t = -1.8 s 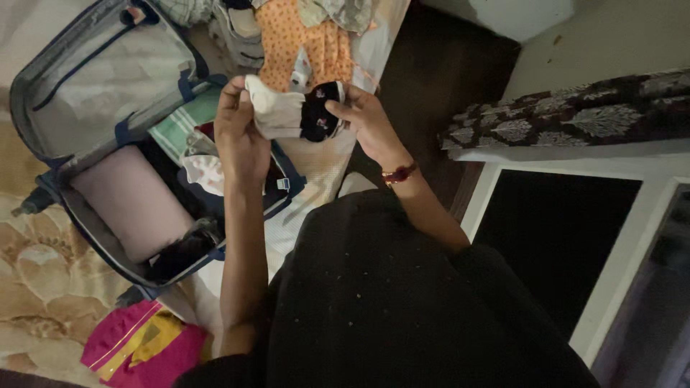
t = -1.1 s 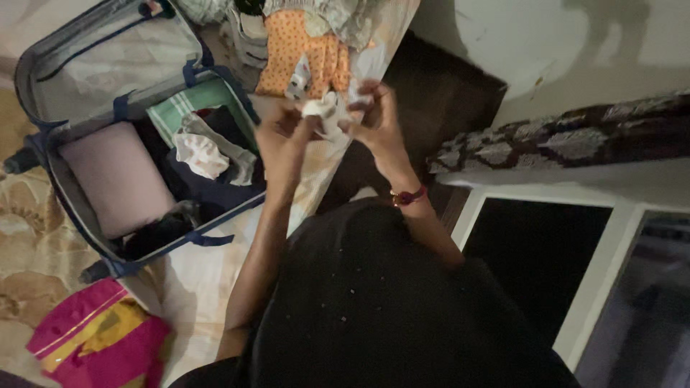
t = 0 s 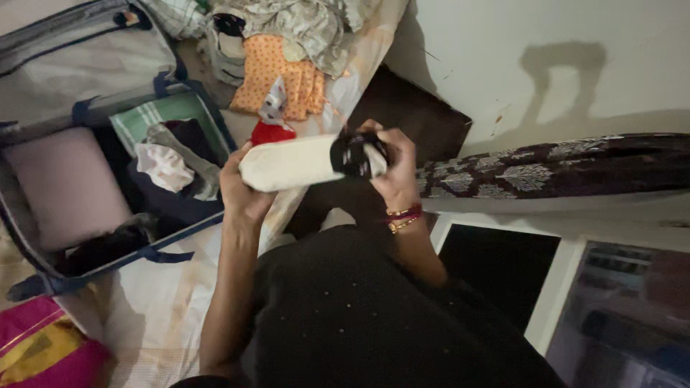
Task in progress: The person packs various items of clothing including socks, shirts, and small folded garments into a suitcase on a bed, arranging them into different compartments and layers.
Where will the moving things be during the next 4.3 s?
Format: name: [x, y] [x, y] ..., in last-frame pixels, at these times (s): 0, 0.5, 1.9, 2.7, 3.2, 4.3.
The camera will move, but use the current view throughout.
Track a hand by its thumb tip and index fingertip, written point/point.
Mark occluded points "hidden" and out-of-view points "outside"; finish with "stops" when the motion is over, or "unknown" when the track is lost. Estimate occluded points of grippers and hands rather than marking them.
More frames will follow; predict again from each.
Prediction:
cream and black sock: [313, 160] [309, 192] [350, 158] [312, 271] [205, 218] [202, 206]
olive gray sock: [192, 160] [192, 160] [192, 160] [192, 160] [192, 160] [178, 164]
left hand: [247, 151]/[259, 143] [261, 239]/[252, 218] [297, 127]/[294, 121] [275, 278]/[273, 264] [155, 202]/[151, 199] [176, 181]/[157, 165]
right hand: [383, 134]/[368, 126] [347, 223]/[352, 213] [384, 172]/[393, 162] [348, 288]/[350, 270] [236, 239]/[238, 232] [190, 204]/[201, 188]

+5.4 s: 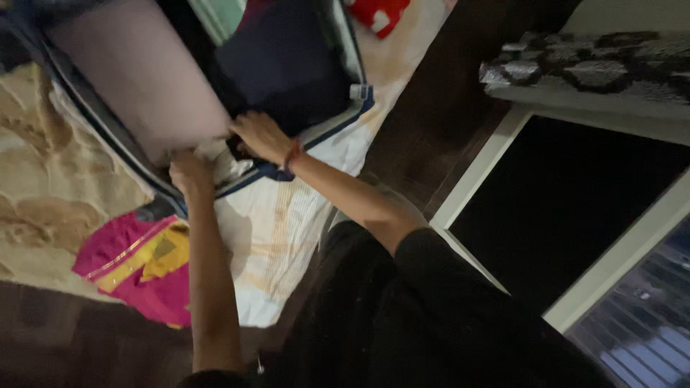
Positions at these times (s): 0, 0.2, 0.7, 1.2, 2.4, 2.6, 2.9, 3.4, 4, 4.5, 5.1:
cream and black sock: [221, 162] [227, 152] [143, 145] stops
olive gray sock: [262, 121] [261, 134] [192, 122] stops
blue suitcase: [194, 70] [194, 70] [194, 70] [187, 54] [146, 32] [151, 42] [154, 31] stops
left hand: [203, 157]/[187, 152] [210, 161]/[183, 150] [300, 165]/[287, 166] [256, 150]/[250, 142] [179, 128]/[186, 128] [197, 136]/[203, 141] [237, 127]/[252, 151] outside outside outside outside
right hand: [240, 144]/[235, 129] [286, 132]/[282, 123] [375, 92]/[376, 84] [338, 71]/[337, 27] outside outside outside outside outside outside [413, 4]/outside

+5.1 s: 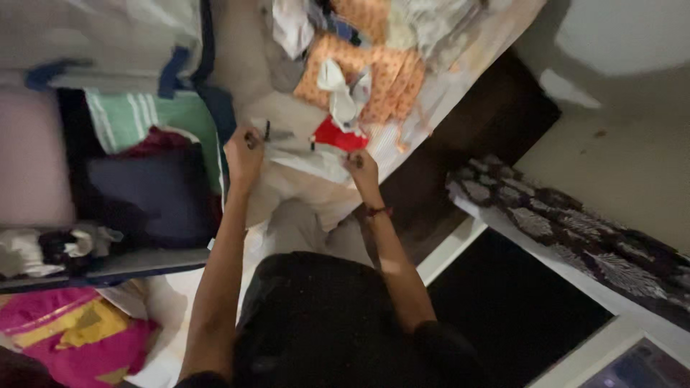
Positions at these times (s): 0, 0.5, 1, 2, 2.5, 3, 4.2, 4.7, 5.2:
gray ankle sock with black mark: [302, 154] [302, 107] [302, 107] [302, 107] [302, 107] [302, 107] hidden hidden hidden
white patterned sock: [291, 24] [291, 24] [294, 58] [298, 107] [317, 109] [317, 109] [317, 109] hidden hidden
blue and gray sock: [340, 27] hidden hidden hidden hidden [364, 69] [313, 91] [313, 91] [297, 122]
white ankle sock: [337, 92] [337, 92] [337, 92] [337, 92] [337, 92] hidden [370, 87] [363, 108] [335, 128]
left hand: [256, 142]/[255, 139] [270, 100]/[268, 88] [303, 29]/[297, 29] [273, 115]/[257, 99] unknown
right hand: [342, 162]/[349, 158] [340, 83]/[344, 81] [316, 65]/[334, 32] [334, 132]/[341, 118] unknown

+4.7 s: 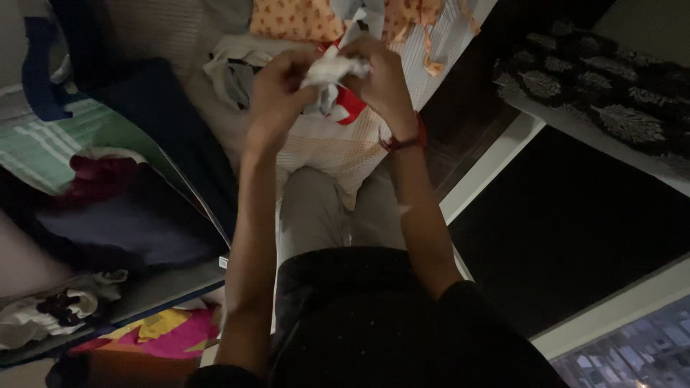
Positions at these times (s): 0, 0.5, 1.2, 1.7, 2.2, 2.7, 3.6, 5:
blue and gray sock: [237, 80] [247, 101] [284, 217] [340, 323] outside outside outside [24, 280]
white ankle sock: [332, 71] [300, 102] [328, 226] [337, 351] outside outside outside outside
long light gray sock: hidden hidden outside outside outside outside outside [220, 30]
left hand: [313, 87]/[307, 63] [265, 104]/[216, 92] [294, 215]/[284, 192] [333, 332]/[317, 311] outside [7, 386]/outside [52, 281]/outside [95, 260]/[31, 250]
right hand: [336, 75]/[343, 53] [317, 119]/[338, 89] [339, 224]/[347, 179] [329, 297]/[332, 255] [237, 369]/[228, 334] [60, 356]/[67, 323] outside [147, 89]/[154, 71]

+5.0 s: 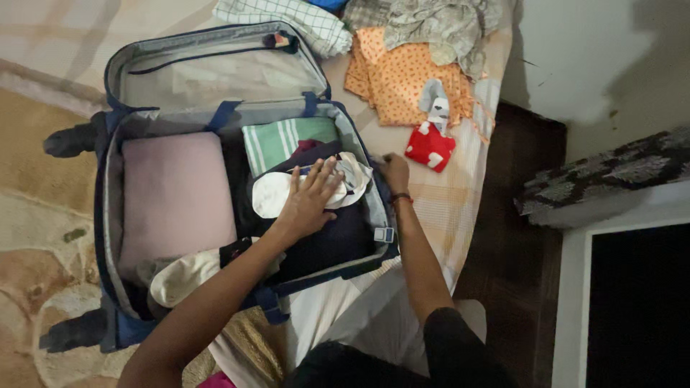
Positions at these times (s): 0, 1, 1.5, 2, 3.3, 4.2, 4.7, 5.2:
white ankle sock: [286, 192] outside stops
long light gray sock: [379, 175] [297, 154] [273, 159] [272, 162] [307, 166] [311, 165] [299, 115] [315, 88]
left hand: [333, 220]/[340, 173] [199, 157]/[203, 152] [171, 160]/[153, 151] [142, 176]/[143, 174] [262, 185]/[251, 180] [291, 184]/[283, 176] [285, 159]/[298, 115] unknown
right hand: [377, 159]/[385, 152] [371, 186]/[360, 173] [350, 213]/[345, 190] [375, 173]/[376, 157] [337, 163]/[351, 133] [324, 178]/[331, 173] [303, 196]/[311, 128] [329, 167]/[335, 145]

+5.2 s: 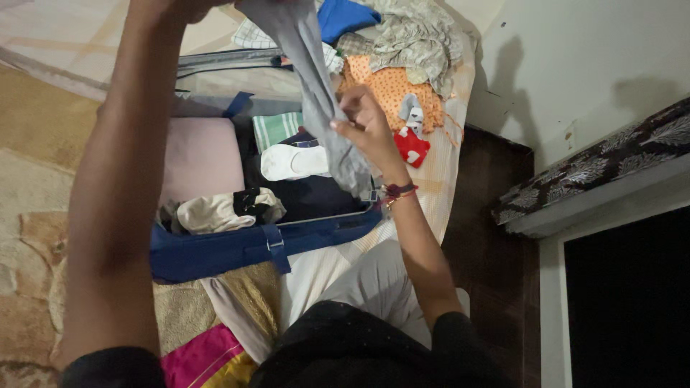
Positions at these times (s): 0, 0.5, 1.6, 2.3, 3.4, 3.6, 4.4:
long light gray sock: [318, 92] [330, 113] [335, 134] [340, 125] [334, 141] [330, 136] [321, 167]
right hand: [333, 124]/[338, 106] [341, 140]/[342, 82] [348, 134]/[349, 87] [339, 143]/[349, 83] [349, 165]/[343, 130] [343, 167]/[332, 140] [353, 186]/[342, 168]

